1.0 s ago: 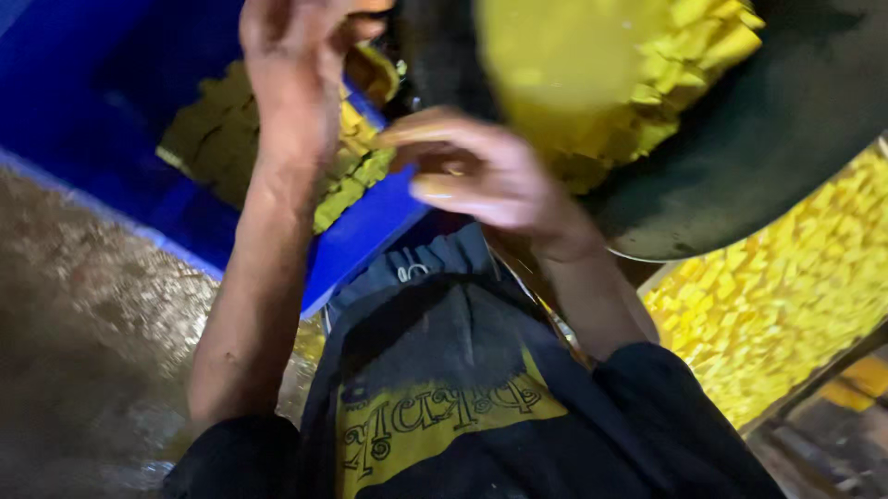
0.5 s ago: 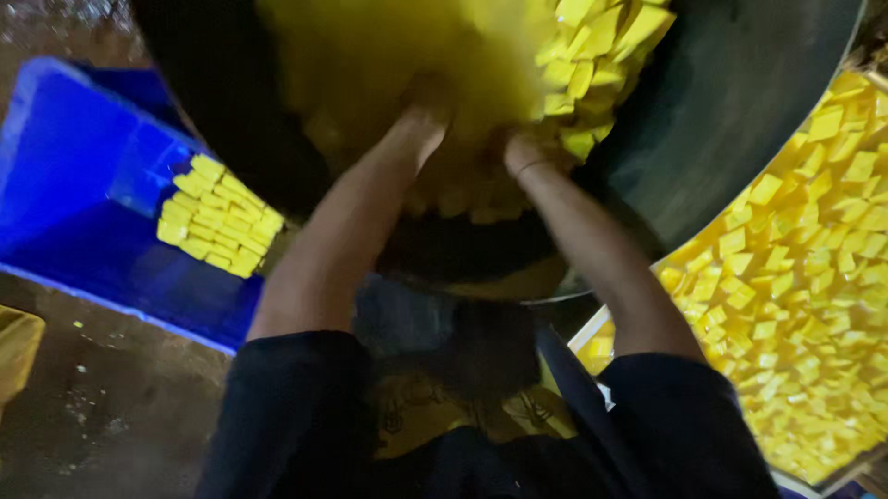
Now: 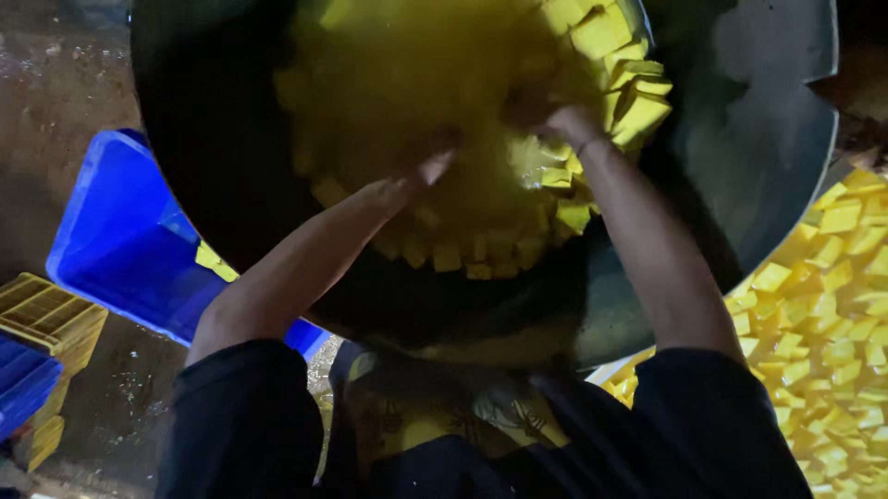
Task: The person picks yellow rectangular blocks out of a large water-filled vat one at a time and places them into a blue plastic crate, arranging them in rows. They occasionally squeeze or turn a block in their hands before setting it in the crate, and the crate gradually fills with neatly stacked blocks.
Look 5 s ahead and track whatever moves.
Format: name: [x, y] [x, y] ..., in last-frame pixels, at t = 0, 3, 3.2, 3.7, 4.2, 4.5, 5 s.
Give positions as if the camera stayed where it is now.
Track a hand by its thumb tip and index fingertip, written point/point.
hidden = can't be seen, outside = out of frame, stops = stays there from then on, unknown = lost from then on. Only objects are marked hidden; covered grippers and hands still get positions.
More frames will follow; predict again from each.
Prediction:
stack of yellow blocks: hidden hidden [213, 217] [233, 248] [232, 166] [231, 181] hidden
right hand: [488, 104]/[485, 87] [357, 198]/[341, 171] [241, 263]/[220, 228] [205, 283]/[163, 231] [223, 184]/[198, 144] [213, 185]/[221, 152] [356, 310]/[355, 262]

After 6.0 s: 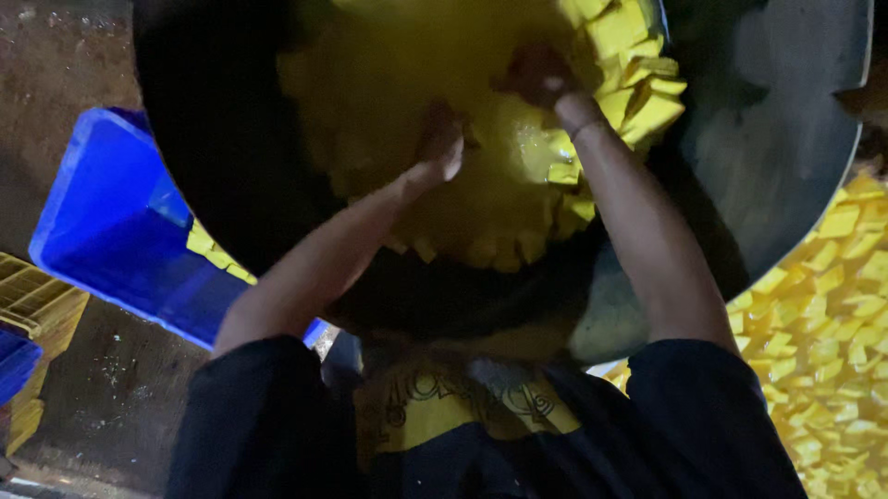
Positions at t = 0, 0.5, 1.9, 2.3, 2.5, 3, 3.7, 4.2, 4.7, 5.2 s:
stack of yellow blocks: hidden hidden hidden [328, 53] [236, 106] [232, 201] [217, 228] [197, 204] hidden hidden
left hand: [476, 147]/[471, 134] [467, 110]/[459, 96] unknown
right hand: [504, 76]/[505, 52] outside [546, 51]/[550, 30] [534, 45]/[567, 6] [537, 61]/[553, 31] [253, 246]/[243, 208] [172, 258]/[179, 235] [169, 214]/[150, 185] [288, 321]/[287, 292] [502, 201]/[508, 176]

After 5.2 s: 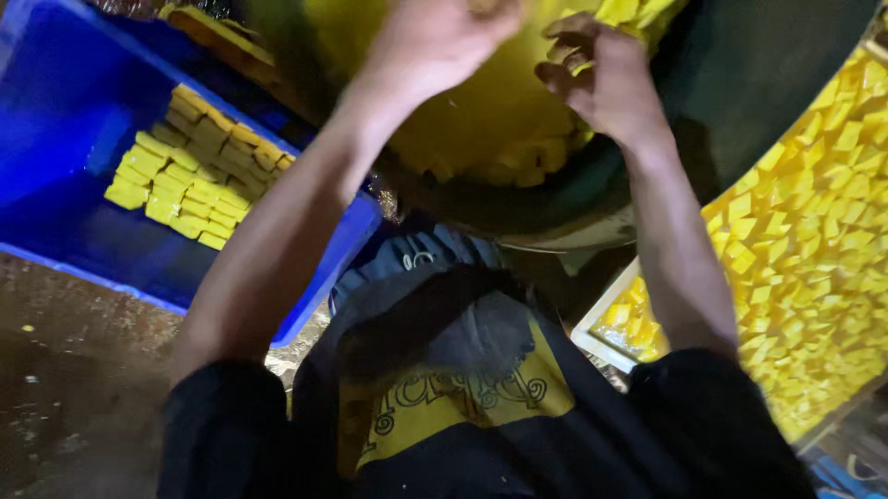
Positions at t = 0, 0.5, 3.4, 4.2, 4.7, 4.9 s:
stack of yellow blocks: hidden hidden outside [252, 91] [225, 120] [151, 62]
left hand: [505, 25]/[494, 11] [505, 124]/[499, 113] outside [200, 90]/[213, 31] [165, 112]/[195, 78] [76, 83]/[100, 55]
right hand: [544, 80]/[549, 51] [503, 119]/[505, 118] [394, 58]/[387, 34] [210, 140]/[176, 85] [155, 153]/[159, 131] [99, 93]/[93, 62]

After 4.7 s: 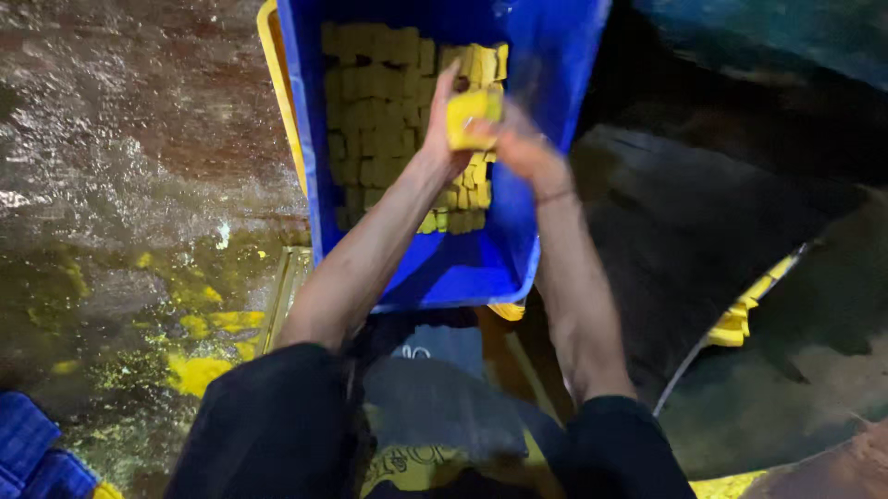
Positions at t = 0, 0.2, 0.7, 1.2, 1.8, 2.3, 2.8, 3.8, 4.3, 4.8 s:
stack of yellow blocks: [475, 118] [475, 18] [470, 28] hidden hidden hidden hidden hidden hidden hidden
left hand: [454, 65]/[487, 68] outside [455, 37]/outside [695, 315]/[702, 307] [617, 276]/[622, 267] [682, 215]/[681, 206] [714, 202]/[711, 194] unknown
right hand: [462, 117]/[454, 86] [448, 6]/outside [445, 204]/[466, 174] [671, 337]/[689, 326] [586, 277]/[592, 264] [716, 219]/[726, 213] [723, 256]/[722, 246] [645, 246]/[646, 236] [568, 228]/[586, 210] [716, 314]/[730, 285]

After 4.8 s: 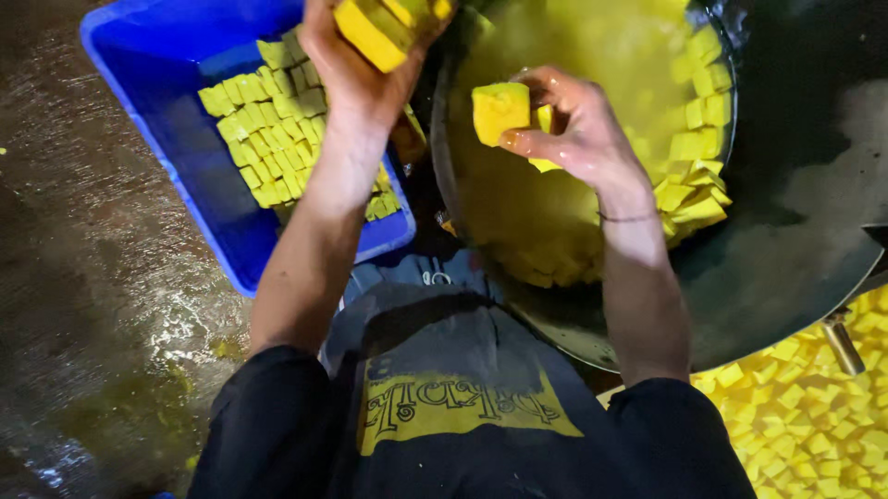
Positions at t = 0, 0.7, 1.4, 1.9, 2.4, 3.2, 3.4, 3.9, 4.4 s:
stack of yellow blocks: hidden [319, 122] [266, 35] hidden hidden hidden hidden hidden hidden
large dark metal vat: [659, 146] [659, 146] [659, 146] [646, 177] [614, 187] [584, 207] [571, 160] hidden hidden
right hand: [514, 145]/[512, 112] [271, 132]/[271, 37] [248, 75]/[257, 33] [735, 335]/[754, 355] [717, 310]/[747, 309] [542, 239]/[558, 245] [540, 222]/[565, 228] [254, 47]/[257, 24] outside

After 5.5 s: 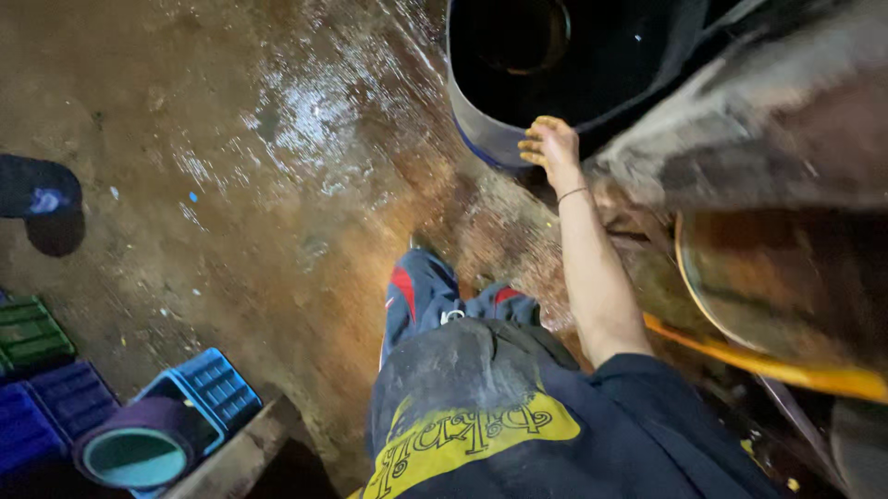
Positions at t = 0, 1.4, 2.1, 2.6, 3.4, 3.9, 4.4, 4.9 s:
round orange-brown bucket: [516, 28] [563, 90] [543, 152] [546, 455] outside outside outside outside
left hand: [409, 369]/[405, 360] [318, 213]/[318, 221] [314, 121]/[326, 123] [549, 272]/[556, 262] outside outside outside outside
right hand: [534, 121]/[533, 115] [517, 109]/[533, 115] [494, 218]/[504, 210] [481, 440]/[493, 437] outside outside outside outside

